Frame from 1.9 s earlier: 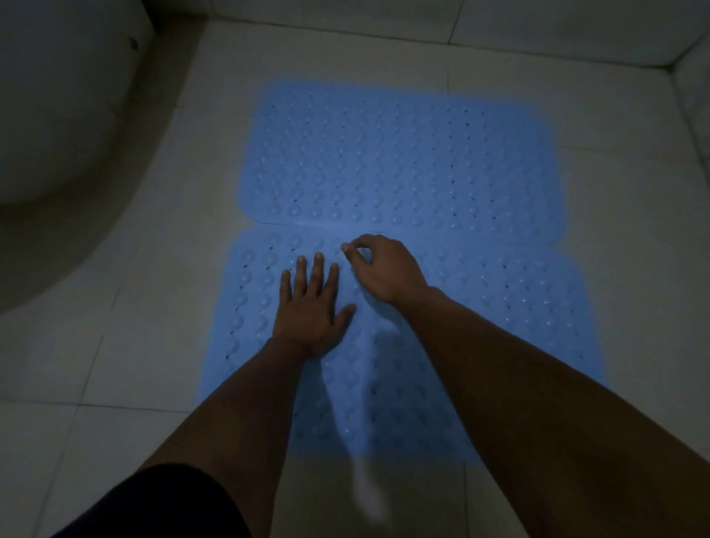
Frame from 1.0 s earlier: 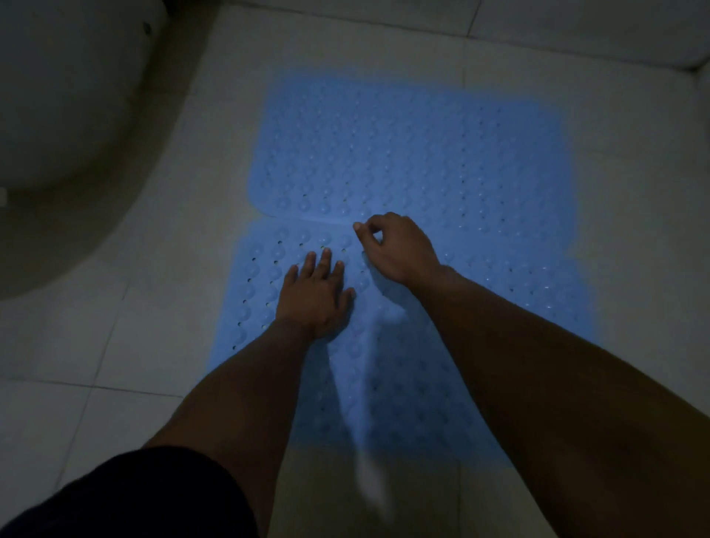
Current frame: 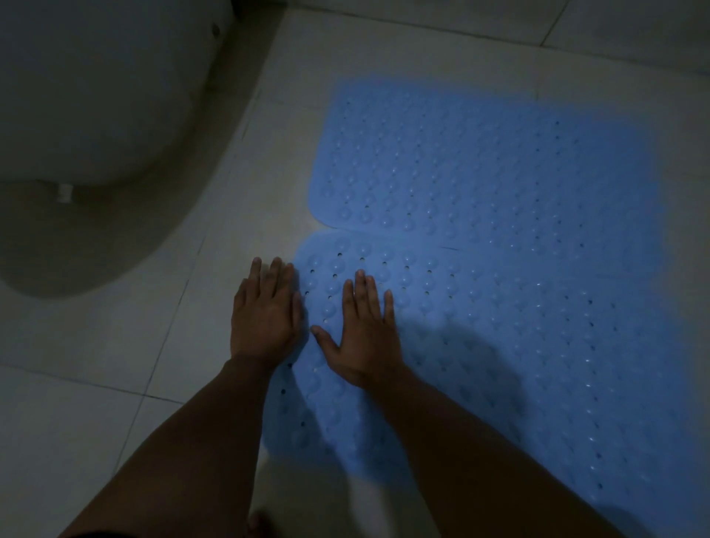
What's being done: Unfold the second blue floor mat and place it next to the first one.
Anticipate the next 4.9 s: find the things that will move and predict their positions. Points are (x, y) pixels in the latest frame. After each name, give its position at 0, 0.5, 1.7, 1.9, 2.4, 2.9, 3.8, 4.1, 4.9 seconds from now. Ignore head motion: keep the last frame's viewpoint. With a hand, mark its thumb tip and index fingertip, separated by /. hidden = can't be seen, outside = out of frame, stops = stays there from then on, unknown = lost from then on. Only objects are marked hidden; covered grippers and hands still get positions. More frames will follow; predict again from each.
left hand: (296, 294)/(284, 268) (359, 310)/(336, 271) (355, 347)/(332, 298) (357, 351)/(331, 301) (343, 330)/(332, 300) (326, 318)/(320, 290) (344, 311)/(338, 278) (443, 358)/(432, 313) (461, 367)/(437, 315)
right hand: (318, 326)/(352, 281) (361, 268)/(362, 253) (383, 275)/(380, 269) (382, 281)/(378, 279) (380, 284)/(381, 276) (335, 358)/(361, 313) (401, 279)/(410, 254) (452, 293)/(453, 271) (473, 291)/(466, 280)

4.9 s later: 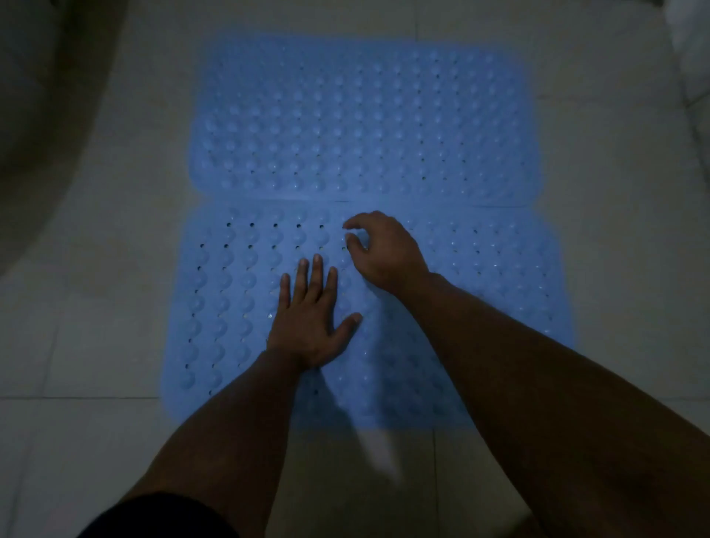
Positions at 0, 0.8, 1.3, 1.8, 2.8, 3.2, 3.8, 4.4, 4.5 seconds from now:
left hand: (354, 311)/(331, 267) (316, 272)/(311, 246) (309, 259)/(300, 236) (434, 317)/(417, 275) (416, 292)/(408, 263) (415, 289)/(407, 257) (429, 272)/(417, 246) (521, 336)/(505, 286) (524, 338)/(507, 287)
right hand: (349, 236)/(346, 228) (326, 321)/(352, 277) (340, 285)/(354, 262) (443, 242)/(440, 235) (430, 313)/(442, 284) (424, 318)/(448, 280) (453, 276)/(464, 260) (545, 257)/(539, 260) (543, 257)/(536, 260)

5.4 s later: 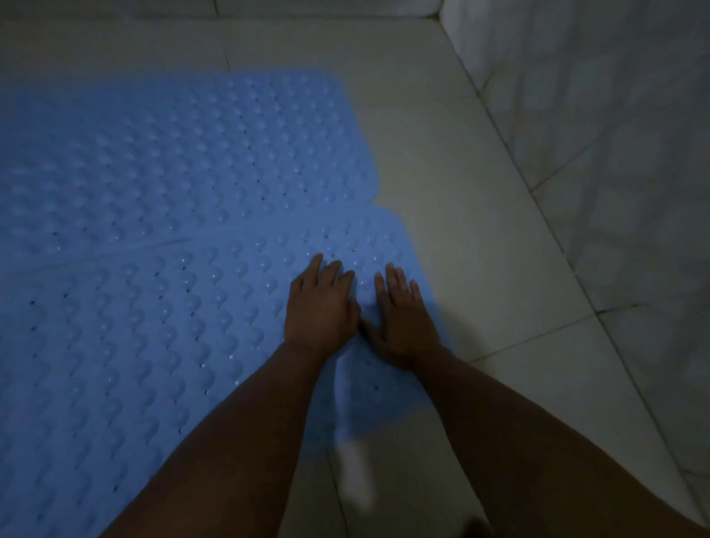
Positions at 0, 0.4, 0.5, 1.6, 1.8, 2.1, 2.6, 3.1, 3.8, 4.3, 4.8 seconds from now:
left hand: (350, 304)/(345, 278) (344, 297)/(338, 275) (343, 297)/(336, 274) (325, 318)/(314, 293) (326, 316)/(318, 293) (339, 319)/(330, 293) (401, 350)/(370, 308) (414, 365)/(374, 307) (284, 330)/(278, 303) (276, 328)/(268, 301) (346, 362)/(321, 318)
right hand: (360, 319)/(380, 282) (362, 320)/(382, 277) (361, 322)/(381, 277) (368, 345)/(394, 303) (364, 348)/(393, 302) (369, 345)/(388, 301) (409, 278)/(408, 267) (397, 260)/(395, 255) (310, 358)/(333, 309) (311, 350)/(330, 310) (331, 261)/(336, 267)

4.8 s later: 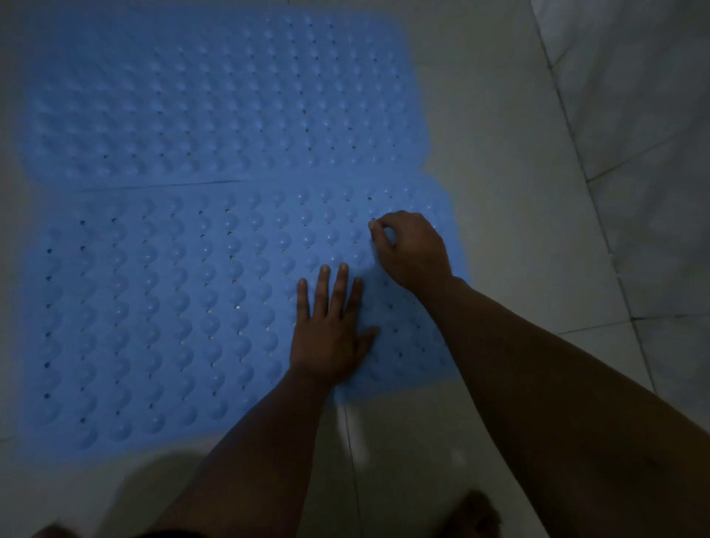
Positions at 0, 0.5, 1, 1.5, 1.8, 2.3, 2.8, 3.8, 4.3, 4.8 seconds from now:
left hand: (373, 325)/(354, 278) (379, 334)/(355, 279) (268, 302)/(260, 278) (243, 296)/(229, 263) (240, 293)/(226, 258) (310, 321)/(290, 279) (318, 327)/(291, 278) (149, 315)/(142, 285) (144, 310)/(137, 278) (236, 336)/(211, 290)
right hand: (375, 222)/(376, 229) (374, 225)/(375, 235) (300, 313)/(312, 283) (273, 332)/(303, 284) (274, 323)/(301, 284) (315, 236)/(323, 243) (311, 223)/(316, 242) (191, 350)/(229, 295) (188, 339)/(225, 290) (236, 241)/(236, 217)

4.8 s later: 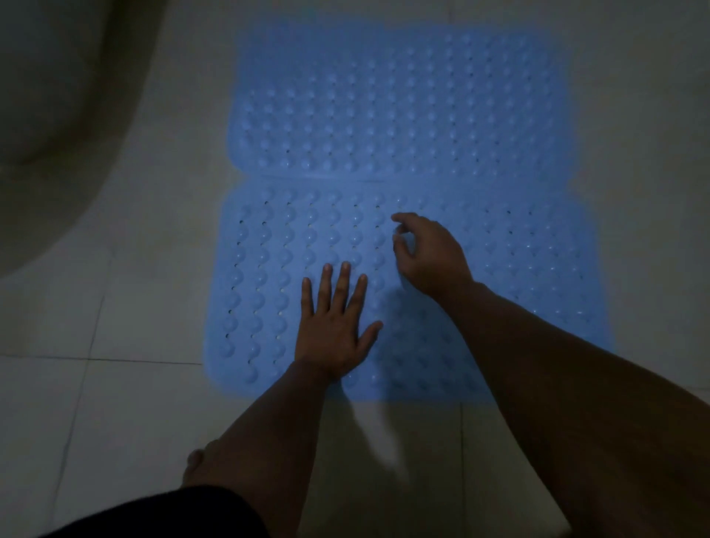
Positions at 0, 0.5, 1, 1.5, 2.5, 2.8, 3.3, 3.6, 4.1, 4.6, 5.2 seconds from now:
left hand: (376, 321)/(359, 276) (377, 322)/(357, 276) (289, 287)/(284, 266) (253, 300)/(246, 270) (311, 320)/(282, 276) (313, 320)/(284, 275) (246, 279)/(244, 262) (168, 290)/(160, 267) (166, 292)/(157, 273) (229, 238)/(232, 219) (360, 260)/(354, 236)
right hand: (398, 237)/(396, 216) (401, 240)/(399, 215) (335, 269)/(335, 255) (276, 326)/(307, 281) (320, 259)/(320, 247) (314, 260)/(311, 256) (290, 269)/(287, 263) (201, 337)/(216, 292) (181, 355)/(217, 293) (261, 255)/(271, 238) (406, 258)/(414, 246)

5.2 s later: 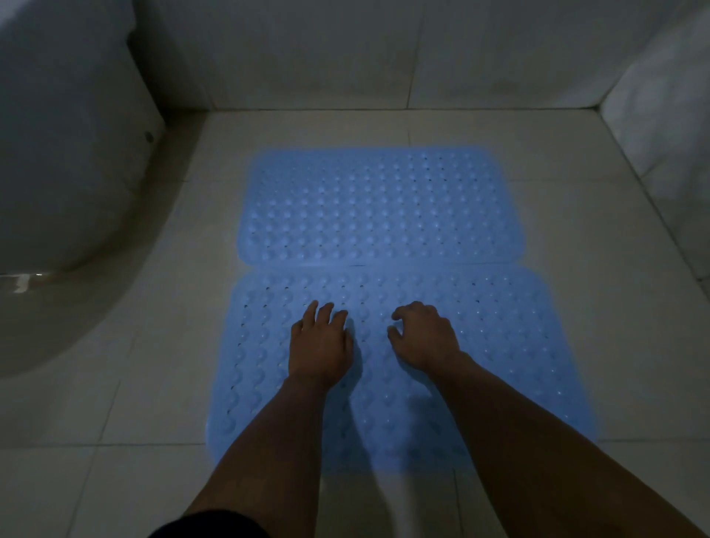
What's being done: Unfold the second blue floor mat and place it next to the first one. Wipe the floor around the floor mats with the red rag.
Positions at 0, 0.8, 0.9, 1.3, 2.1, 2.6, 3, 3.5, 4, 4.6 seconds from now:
left hand: (347, 332)/(342, 311) (392, 348)/(368, 320) (388, 263)/(356, 243) unknown
right hand: (387, 327)/(394, 317) (439, 346)/(455, 333) (468, 289)/(485, 280) unknown

